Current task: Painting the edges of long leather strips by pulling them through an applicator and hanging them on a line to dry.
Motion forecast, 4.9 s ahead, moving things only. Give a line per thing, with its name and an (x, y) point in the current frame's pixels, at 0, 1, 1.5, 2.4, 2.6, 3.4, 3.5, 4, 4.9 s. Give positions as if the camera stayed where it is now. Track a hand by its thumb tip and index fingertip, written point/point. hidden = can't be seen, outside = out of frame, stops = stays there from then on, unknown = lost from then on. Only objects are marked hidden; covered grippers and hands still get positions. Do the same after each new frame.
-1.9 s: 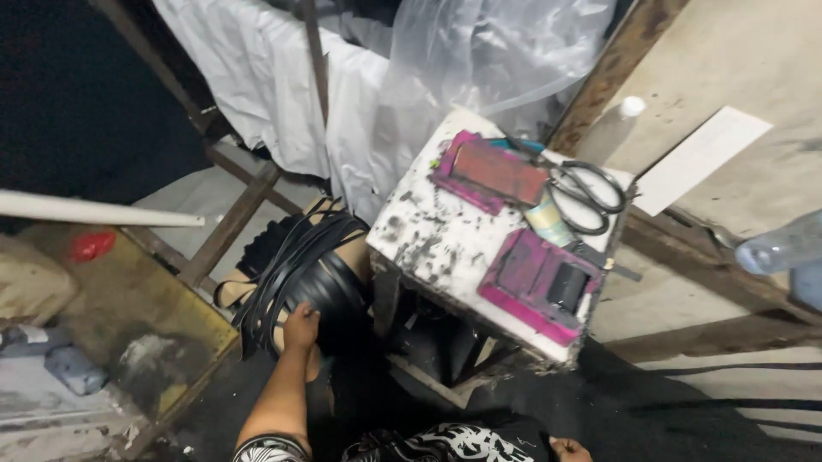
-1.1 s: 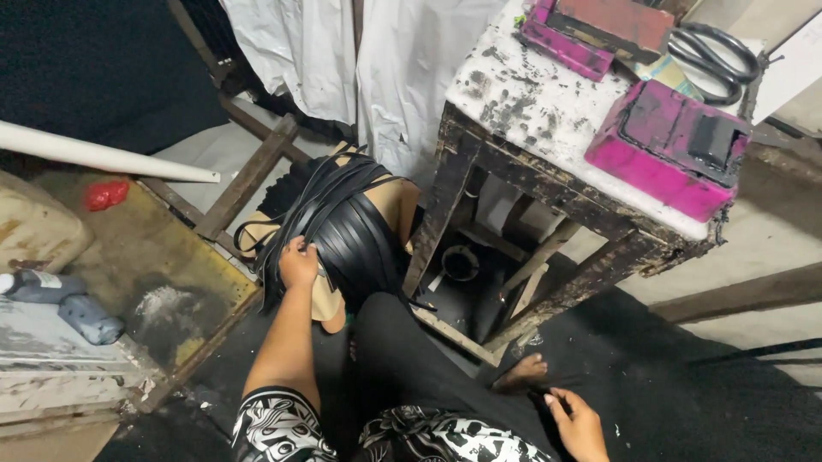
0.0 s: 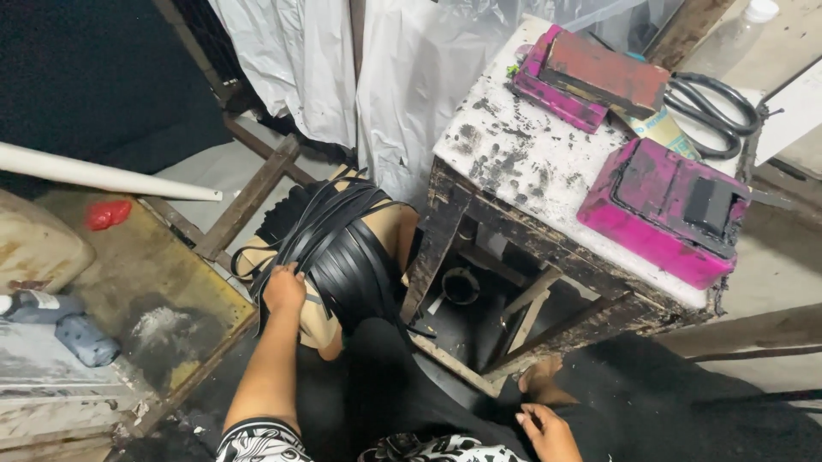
long black leather strip: (306, 237) (441, 334) (474, 323) (415, 298) (403, 331) (435, 400) (430, 447) outside outside
left hand: (297, 273)/(298, 264) (376, 278)/(376, 272) (361, 230)/(365, 219) (303, 199)/(319, 186) (249, 219)/(267, 228) (551, 433)/(562, 408) outside/(620, 446) (676, 396)/(678, 380) (687, 417)/(687, 396)
right hand: (519, 414)/(523, 407) (508, 378)/(497, 376) (611, 435)/(600, 428) (573, 364)/(577, 364) (576, 361)/(571, 362) outside outside (783, 420)/(771, 362) (783, 445)/(775, 431)

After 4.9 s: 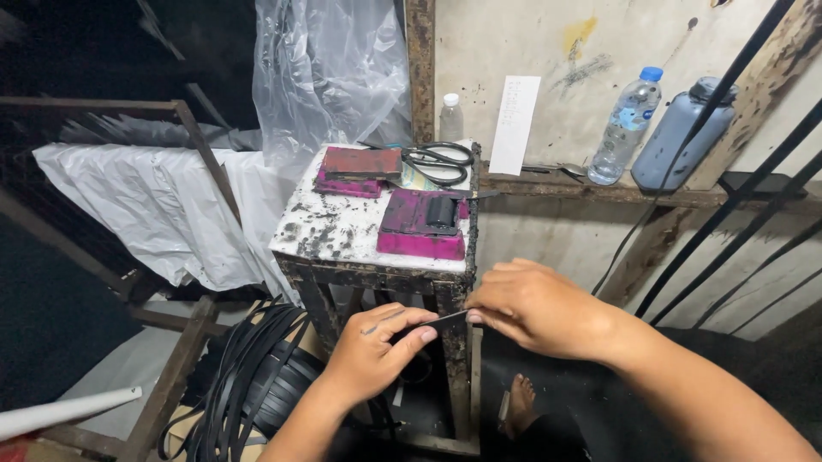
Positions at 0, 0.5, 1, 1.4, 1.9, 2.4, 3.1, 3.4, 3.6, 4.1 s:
long black leather strip: (383, 408) (280, 365) (264, 288) (287, 294) (293, 292) (291, 267) (299, 156) (264, 155) (241, 162) (241, 230)
left hand: (429, 331)/(433, 320) (283, 281)/(287, 276) (284, 171)/(281, 167) (359, 165)/(360, 160) (359, 163)/(361, 159) (337, 159)/(339, 154) (286, 160)/(286, 156) (248, 158)/(250, 157) (226, 163)/(226, 162) (237, 202)/(242, 195)
right hand: (470, 317)/(473, 313) (534, 228)/(538, 233) (459, 202)/(455, 184) (437, 196)/(441, 185) (436, 196)/(441, 190) (437, 196)/(437, 186) (438, 202)/(436, 188) (434, 202)/(425, 185) (432, 202)/(420, 182) (428, 210)/(416, 204)

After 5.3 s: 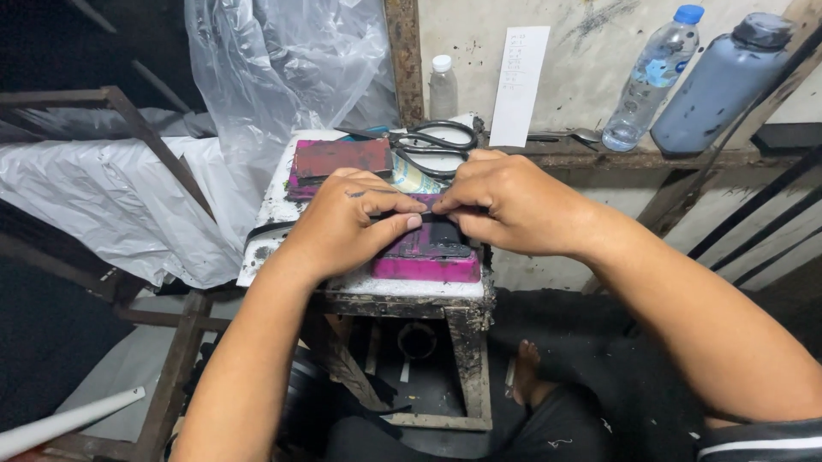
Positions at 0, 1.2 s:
right hand: (453, 215)/(443, 212) (528, 215)/(525, 220)

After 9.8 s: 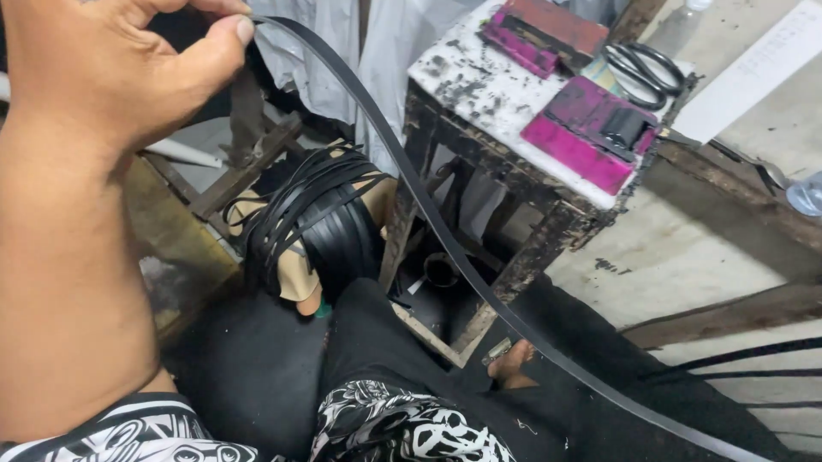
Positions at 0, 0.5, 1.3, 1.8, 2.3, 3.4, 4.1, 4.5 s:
long black leather strip: hidden (347, 288) (186, 292) (121, 168) outside outside outside outside

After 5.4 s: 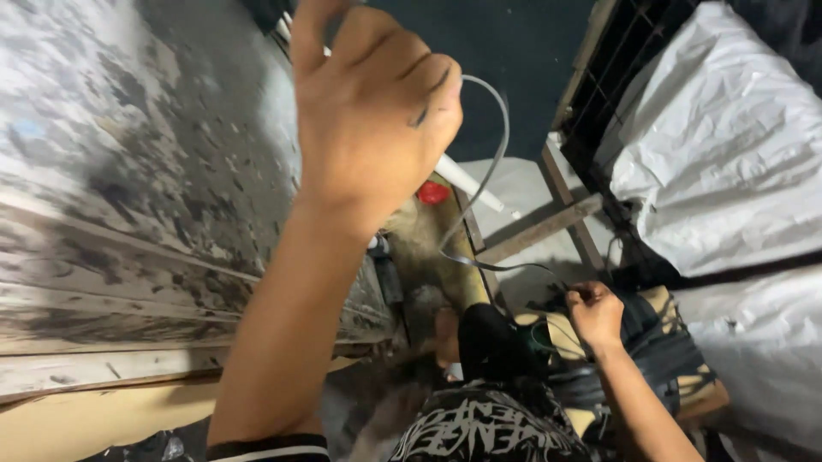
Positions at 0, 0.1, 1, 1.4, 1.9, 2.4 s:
long black leather strip: (450, 237) (458, 230) (486, 46) (496, 19) outside outside
left hand: (432, 48)/(415, 100) (422, 36)/(405, 90) outside outside outside unknown
right hand: (576, 295)/(572, 289) (569, 284)/(569, 278) (546, 102)/(545, 95) outside outside outside

